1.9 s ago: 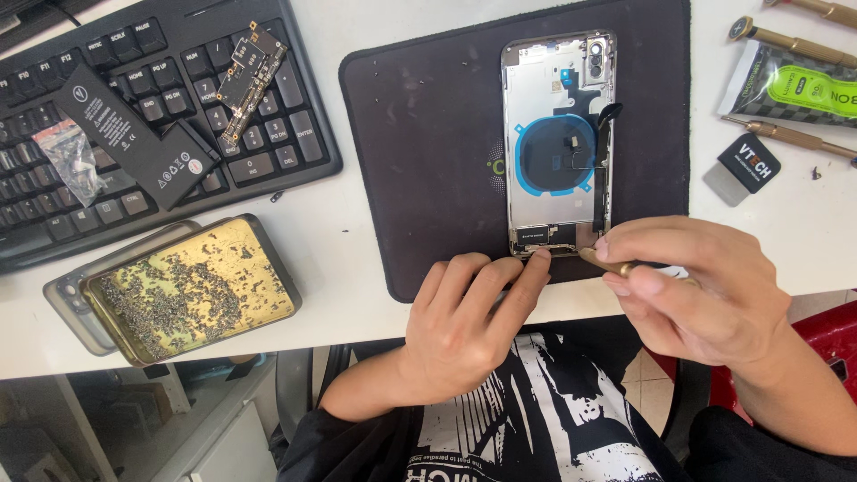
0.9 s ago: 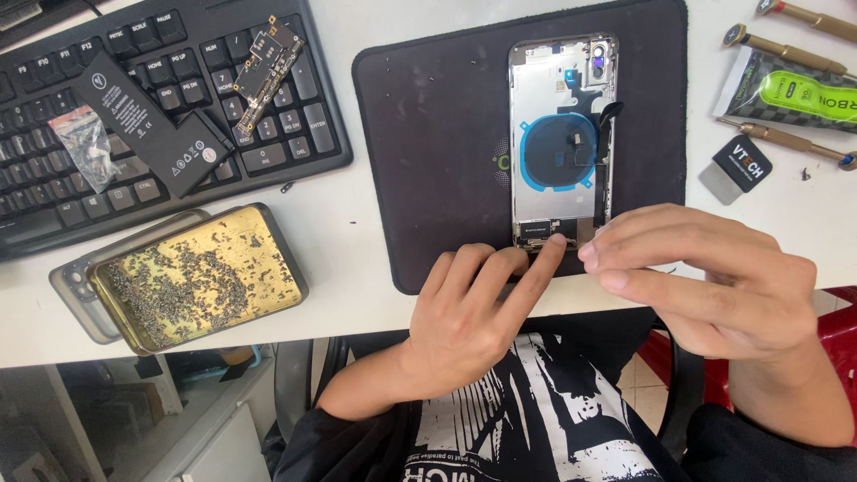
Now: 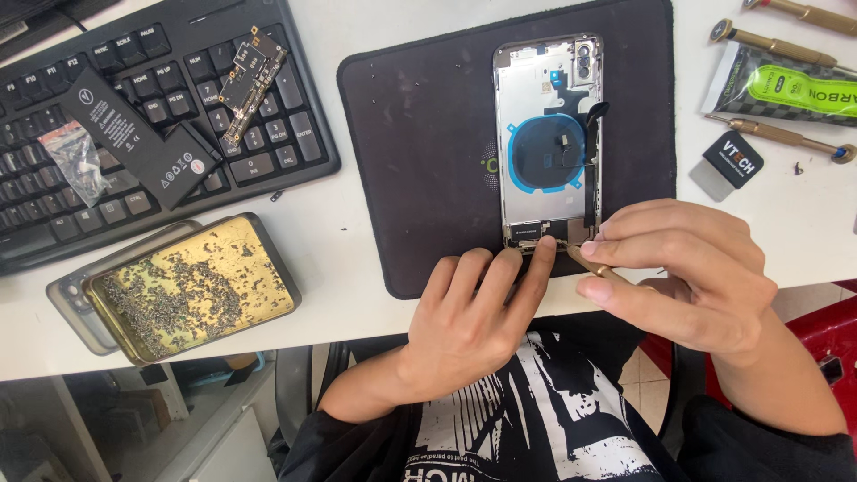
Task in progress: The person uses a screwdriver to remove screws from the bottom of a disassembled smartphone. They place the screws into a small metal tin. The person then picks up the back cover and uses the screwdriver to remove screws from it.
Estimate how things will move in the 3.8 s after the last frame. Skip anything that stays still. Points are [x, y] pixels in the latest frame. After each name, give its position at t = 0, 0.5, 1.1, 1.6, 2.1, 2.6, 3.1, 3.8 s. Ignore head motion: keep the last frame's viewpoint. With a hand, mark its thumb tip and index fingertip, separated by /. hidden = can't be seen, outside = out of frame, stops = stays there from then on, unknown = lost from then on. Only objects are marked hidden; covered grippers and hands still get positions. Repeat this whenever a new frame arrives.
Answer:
gold screwdriver with red band: [596, 265] [610, 264] [472, 174] [273, 211] [288, 231] [269, 239] [256, 233] [280, 220]
left hand: [511, 287]/[543, 237] [510, 289]/[541, 241] [266, 325]/[223, 308] [288, 317]/[235, 275] [297, 314]/[241, 266] [294, 319]/[235, 273] [264, 301]/[220, 279] [264, 286]/[232, 288]
right hand: [574, 290]/[585, 270] [593, 266]/[620, 254] [488, 187]/[486, 170] [295, 223]/[231, 156] [316, 237]/[243, 174] [293, 243]/[220, 190] [278, 235]/[211, 176] [289, 226]/[248, 148]

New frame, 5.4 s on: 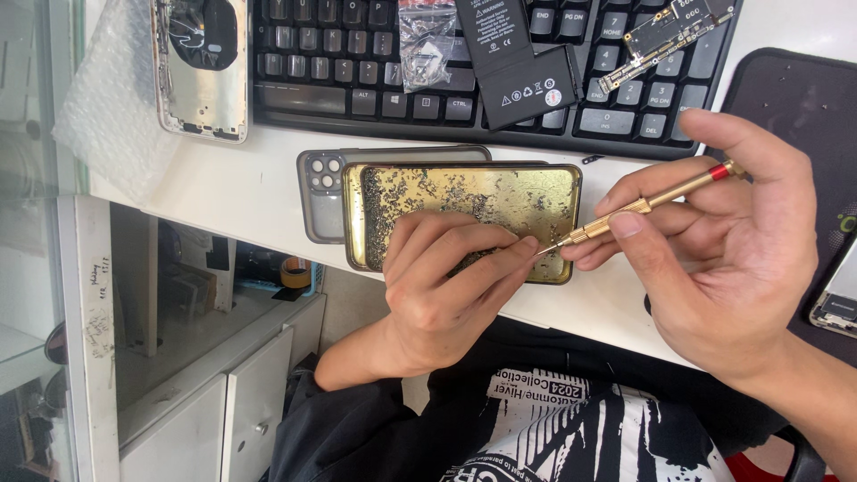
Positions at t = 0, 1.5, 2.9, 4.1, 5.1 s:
gold screwdriver with red band: [643, 205] [738, 253] outside hidden hidden
left hand: [530, 251]/[527, 246] [569, 262]/[577, 239] [766, 345]/[821, 325] [771, 345]/[812, 326] [773, 347]/[814, 326]
right hand: [630, 211]/[692, 116] [752, 267]/outside outside outside outside

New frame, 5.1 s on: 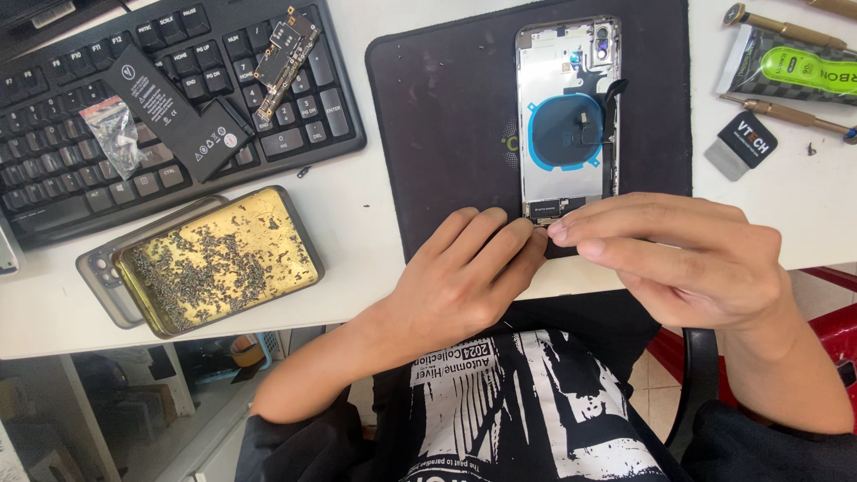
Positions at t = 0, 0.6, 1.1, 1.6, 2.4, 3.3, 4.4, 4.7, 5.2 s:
gold screwdriver with red band: hidden [584, 244] [577, 233] [579, 231] [772, 279] [712, 142] stops
gold screwdriver with black band: [803, 33] [803, 33] [803, 33] [803, 33] [803, 33] [803, 33] outside outside outside
left hand: [523, 260]/[534, 231] [520, 262]/[533, 232] [521, 264]/[535, 233] [524, 263]/[535, 233] [523, 261]/[532, 235] [538, 273]/[538, 252] [526, 278]/[517, 256] stops
right hand: [589, 250]/[581, 238] [580, 264]/[577, 246] [575, 244]/[580, 230] [560, 260]/[575, 237] [725, 217]/[762, 170] outside outside [539, 5]/outside [534, 5]/outside

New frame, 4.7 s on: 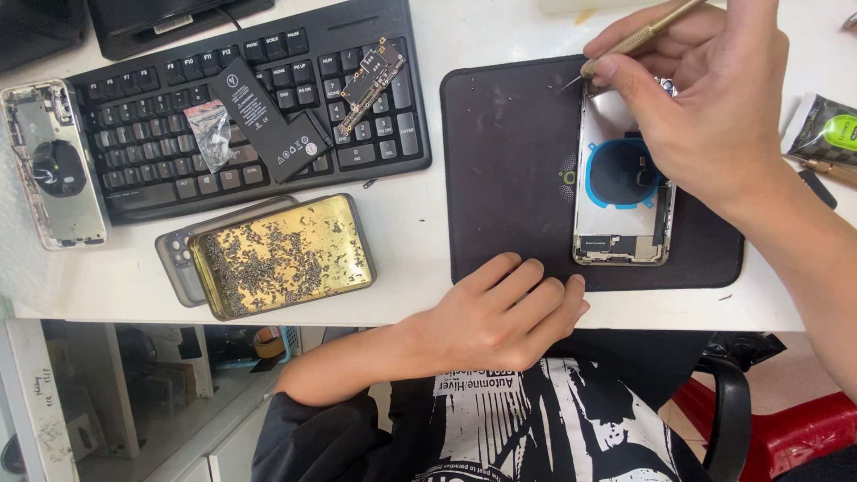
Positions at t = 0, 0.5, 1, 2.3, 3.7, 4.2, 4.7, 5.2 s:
gold screwdriver with black band: [645, 33] [633, 42] [774, 224] [763, 240] hidden hidden hidden hidden
left hand: [577, 302]/[573, 282] [571, 300]/[574, 279] [585, 284]/[585, 254] [599, 288]/[613, 252] [597, 294]/[612, 256] [608, 299]/[628, 260] [574, 303]/[591, 270] [655, 289]/[690, 260]
right hand: [619, 58]/[669, 3] [614, 57]/[651, 22] [741, 224]/outside [720, 247]/[820, 181] [693, 303]/[691, 270] [705, 298]/[693, 266] [641, 303]/[658, 276] [744, 295]/[763, 271]

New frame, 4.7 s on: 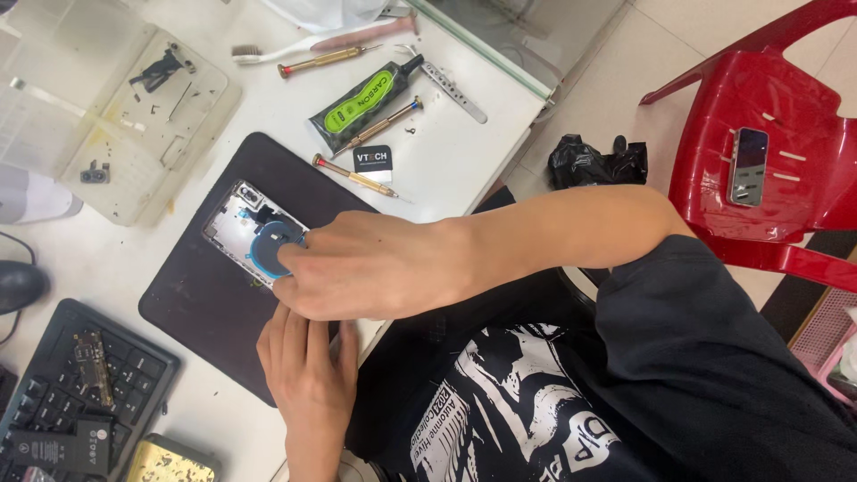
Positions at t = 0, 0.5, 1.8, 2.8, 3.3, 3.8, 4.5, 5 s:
gold screwdriver with black band: hidden hidden hidden [123, 198] [94, 212] [307, 238] [322, 254] [320, 257]
left hand: [347, 318]/[321, 293] [381, 269]/[368, 240] [370, 248]/[364, 228] [310, 335]/[290, 315] [306, 341]/[278, 324] [278, 328]/[248, 330] [287, 324]/[266, 315] [289, 325]/[268, 314]
right hand: [331, 298]/[320, 276] [398, 241]/[391, 219] [376, 206]/[340, 155] [129, 201]/[78, 174] [100, 210]/[67, 197] [298, 234]/[283, 180] [324, 257]/[304, 207] [321, 260]/[299, 215]

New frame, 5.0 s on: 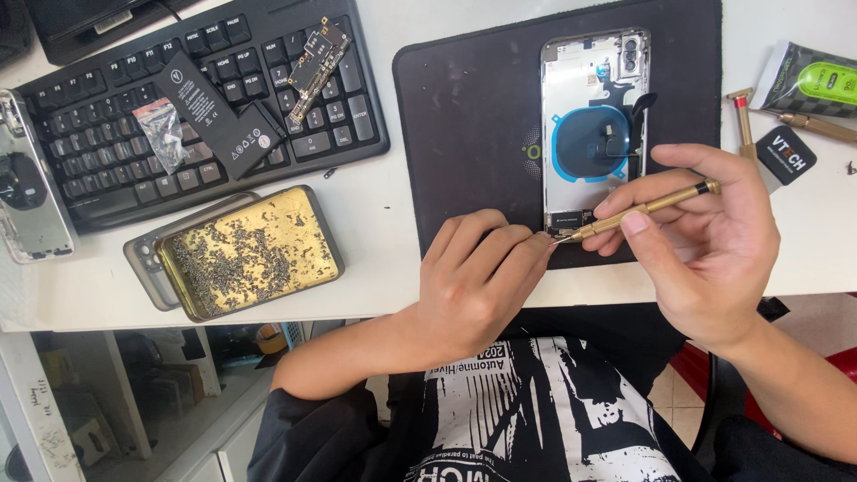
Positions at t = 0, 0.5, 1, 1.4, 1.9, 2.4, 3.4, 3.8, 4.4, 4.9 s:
gold screwdriver with black band: [639, 212] [628, 238] [594, 218] hidden hidden hidden [455, 3] [629, 162] [628, 206] [627, 208]
left hand: [540, 253]/[544, 235] [543, 260]/[543, 239] [531, 258]/[542, 234] [536, 259]/[540, 234] [536, 258]/[541, 235] [534, 258]/[538, 233] [543, 261]/[533, 236] [535, 245]/[514, 233] [537, 247]/[526, 234] [526, 251]/[528, 234]
right hand: [631, 214]/[660, 152] [605, 246]/[655, 206] [579, 231]/[597, 175] [578, 239]/[556, 227] [591, 241]/[559, 206] [593, 230]/[548, 198] [459, 7]/[458, 4] [623, 157]/[669, 65] [622, 208]/[662, 139] [620, 209]/[659, 141]

